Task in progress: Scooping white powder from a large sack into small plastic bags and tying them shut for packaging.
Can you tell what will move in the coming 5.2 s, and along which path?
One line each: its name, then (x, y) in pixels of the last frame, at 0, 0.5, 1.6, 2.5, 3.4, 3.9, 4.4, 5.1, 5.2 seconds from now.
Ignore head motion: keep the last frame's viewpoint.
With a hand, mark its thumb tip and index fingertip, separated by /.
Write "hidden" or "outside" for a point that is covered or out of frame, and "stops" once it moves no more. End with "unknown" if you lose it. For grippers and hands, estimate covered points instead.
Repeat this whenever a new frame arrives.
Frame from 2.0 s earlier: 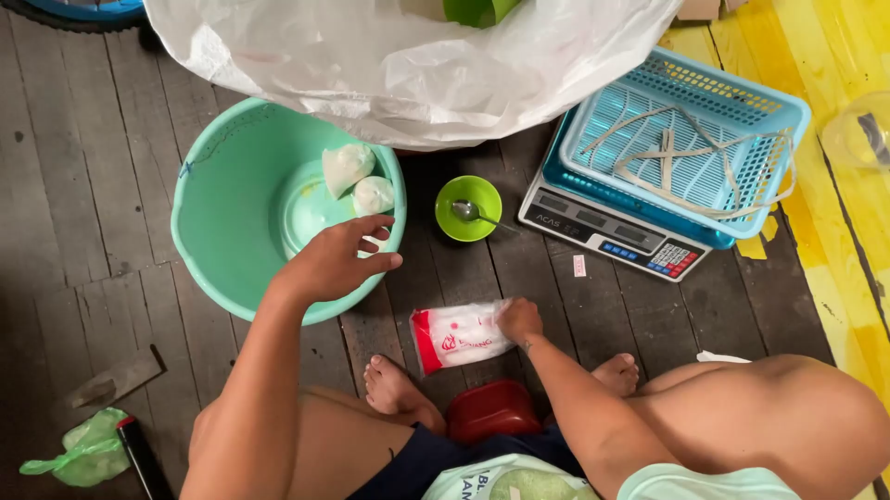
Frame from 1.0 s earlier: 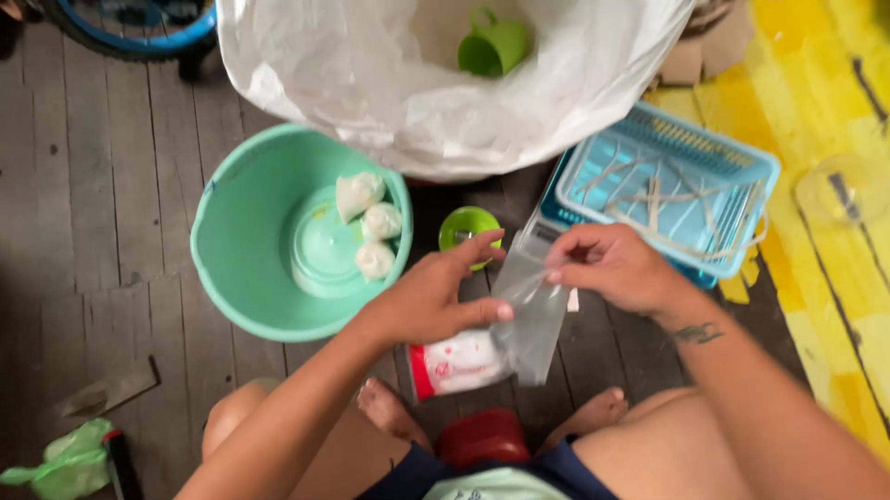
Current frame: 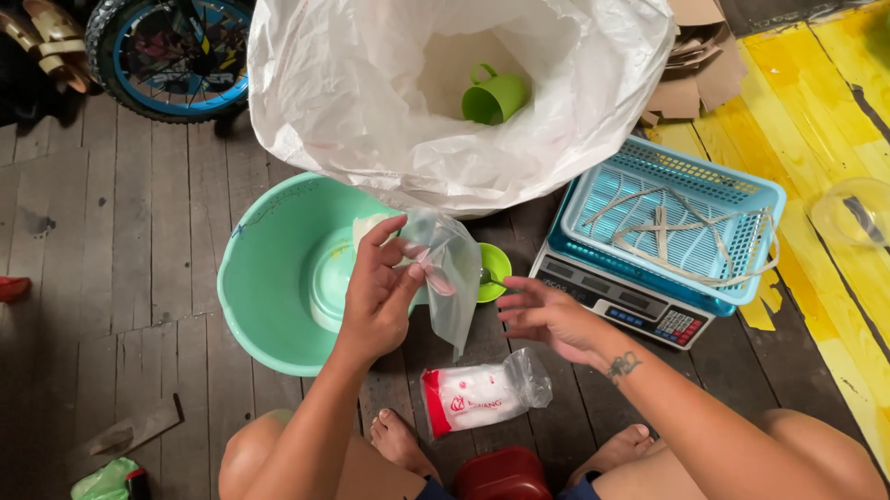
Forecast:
small clear plastic bag: (449, 278) (467, 271) (448, 272) (469, 256) (524, 283) (503, 260) (507, 274) stops
left hand: (408, 268)/(396, 218) (390, 260)/(375, 215) (447, 282)/(438, 281) (469, 263)/(463, 260) (490, 287)/(492, 285) (484, 253)/(490, 242) (477, 268)/(502, 266) (489, 270)/(511, 249) (488, 270)/(509, 251)
right hand: (513, 325)/(505, 284) (532, 283)/(527, 267) (387, 414)/(381, 426) (531, 317)/(532, 318) (554, 292)/(541, 281) (531, 262)/(531, 246) (532, 262)/(527, 257) (522, 263)/(533, 278) (524, 264)/(534, 281)

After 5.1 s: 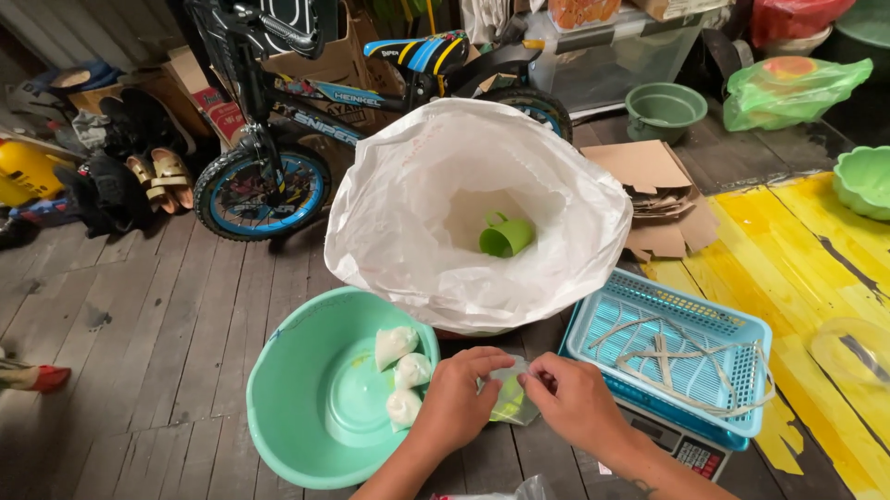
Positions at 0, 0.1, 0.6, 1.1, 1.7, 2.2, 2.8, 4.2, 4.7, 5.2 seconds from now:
small clear plastic bag: (509, 392) (510, 394) (513, 390) (470, 213) (449, 205) (444, 191) (484, 214) (491, 218) (491, 229) (486, 231)
green plastic mug: (506, 236) (506, 236) (506, 236) (506, 236) (506, 246) (493, 230) (524, 222) (499, 162) (505, 158) (493, 160)
left hand: (494, 383)/(513, 365) (493, 384)/(512, 367) (492, 381)/(510, 363) (451, 190)/(459, 162) (425, 193)/(431, 181) (424, 180)/(428, 166) (464, 205)/(466, 190) (472, 222)/(476, 196) stops
right hand: (523, 379)/(534, 393) (526, 380)/(535, 396) (529, 382)/(535, 392) (514, 228)/(518, 241) (501, 226)/(509, 225) (484, 249)/(493, 252) (545, 213)/(545, 235) (493, 181)/(511, 179) (490, 185)/(508, 182) (494, 197)/(508, 199)

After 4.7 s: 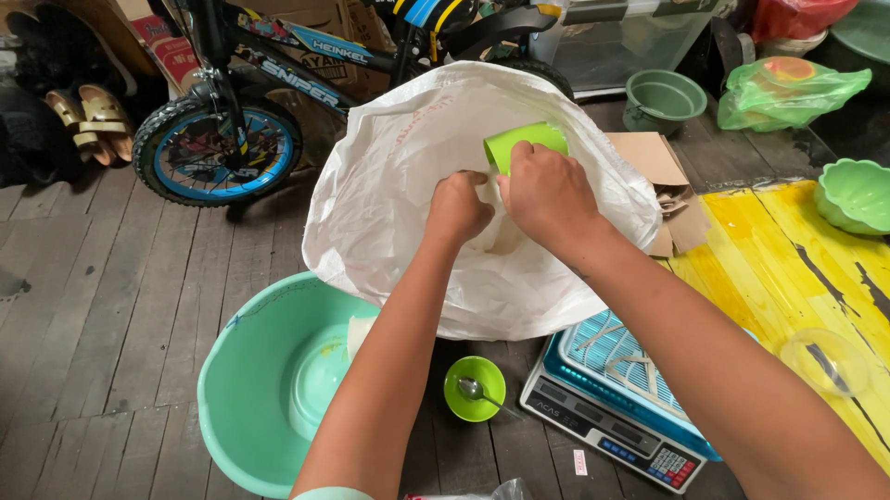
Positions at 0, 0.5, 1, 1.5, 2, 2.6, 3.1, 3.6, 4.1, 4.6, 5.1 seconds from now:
small clear plastic bag: (491, 222) (487, 224) (474, 223) (456, 214) (451, 208) (481, 214) (482, 215) (478, 215) (475, 218) (472, 214) (478, 211)
green plastic mug: (526, 147) (514, 148) (516, 213) (501, 213) (504, 216) (525, 162) (530, 151) (523, 133) (512, 136) (521, 212) (520, 222)
left hand: (479, 210)/(483, 181) (477, 210)/(481, 179) (448, 205)/(442, 195) (421, 209)/(437, 198) (431, 194)/(432, 162) (466, 201)/(477, 172) (468, 194)/(482, 167) (469, 205)/(483, 173) (472, 208)/(477, 171) (449, 197)/(466, 164) (458, 184)/(461, 168)
right hand: (502, 176)/(523, 174) (507, 191)/(522, 195) (512, 216)/(528, 213) (488, 237)/(493, 243) (524, 211)/(519, 225) (534, 168)/(550, 183) (519, 170)/(536, 172) (509, 166)/(525, 167) (499, 179)/(516, 183) (514, 215)/(529, 218) (511, 175)/(510, 180)

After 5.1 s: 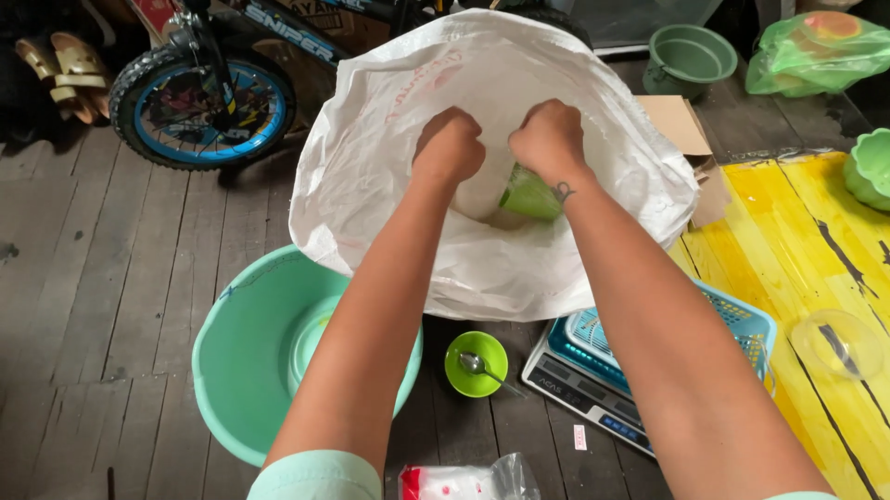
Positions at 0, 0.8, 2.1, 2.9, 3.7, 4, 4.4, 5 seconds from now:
small clear plastic bag: (485, 181) (489, 180) (451, 169) (459, 174) (494, 191) (493, 189) (492, 186) (478, 183)
green plastic mug: (533, 194) (533, 194) (516, 203) (519, 193) (555, 116) (550, 113) (539, 112) (543, 117)
left hand: (465, 151)/(468, 133) (454, 157)/(463, 151) (413, 144)/(416, 137) (434, 140)/(436, 139) (488, 171)/(491, 141) (487, 168)/(487, 144) (482, 160)/(480, 150) (464, 157)/(471, 123)
right hand: (524, 141)/(522, 146) (532, 148)/(526, 150) (485, 195)/(511, 175) (536, 189)/(540, 201) (566, 136)/(576, 136) (548, 137)/(558, 137) (559, 125)/(573, 132) (564, 125)/(574, 129)

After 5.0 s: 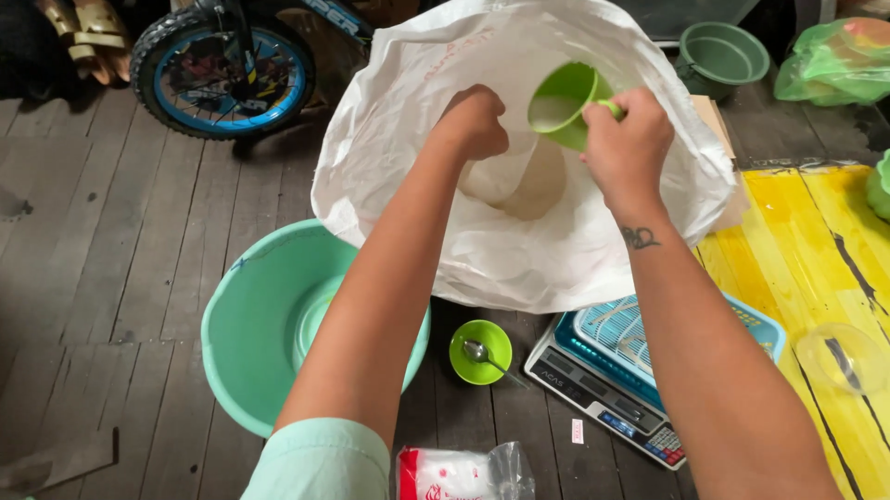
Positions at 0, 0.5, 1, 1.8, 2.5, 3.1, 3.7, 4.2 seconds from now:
small clear plastic bag: (498, 169) (506, 167) (496, 165) (510, 155) (518, 166) (511, 129) (527, 183) (530, 171)
green plastic mug: (570, 106) (569, 80) (548, 194) stops
left hand: (487, 141)/(495, 107) (494, 146)/(493, 128) (480, 139)/(494, 111) (477, 90)/(480, 80) (511, 64)/(511, 60) (466, 130)/(484, 140) (545, 83)/(512, 67) (478, 82)/(468, 74)
right hand: (592, 114)/(602, 119) (563, 118)/(575, 118) (555, 120)/(570, 123) (567, 109)/(560, 113) (531, 113)/(542, 116) (520, 69)/(540, 100) (533, 110)/(527, 132) (530, 117)/(536, 117)

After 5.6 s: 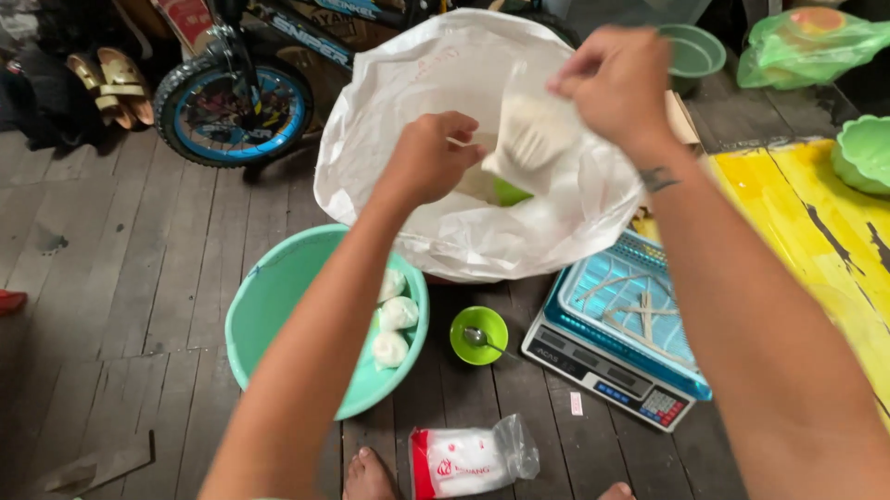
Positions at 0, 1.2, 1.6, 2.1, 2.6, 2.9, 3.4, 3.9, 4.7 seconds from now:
small clear plastic bag: (530, 136) (724, 319) (726, 326) (724, 325) (730, 321) (730, 319) (703, 337) (727, 324) (723, 324)
left hand: (481, 151)/(472, 131) (332, 333)/(326, 316) (314, 342)/(308, 323) (297, 343)/(291, 326) (297, 344)/(290, 327) (295, 344)/(289, 326) (303, 342)/(300, 322) (308, 340)/(304, 321) (311, 341)/(305, 322)
right hand: (547, 80)/(563, 75) (759, 301)/(775, 309) (766, 319)/(781, 325) (760, 307)/(790, 322) (799, 287)/(832, 300) (801, 282)/(827, 289) (702, 279)/(703, 283) (775, 302)/(788, 311) (770, 264)/(791, 256)

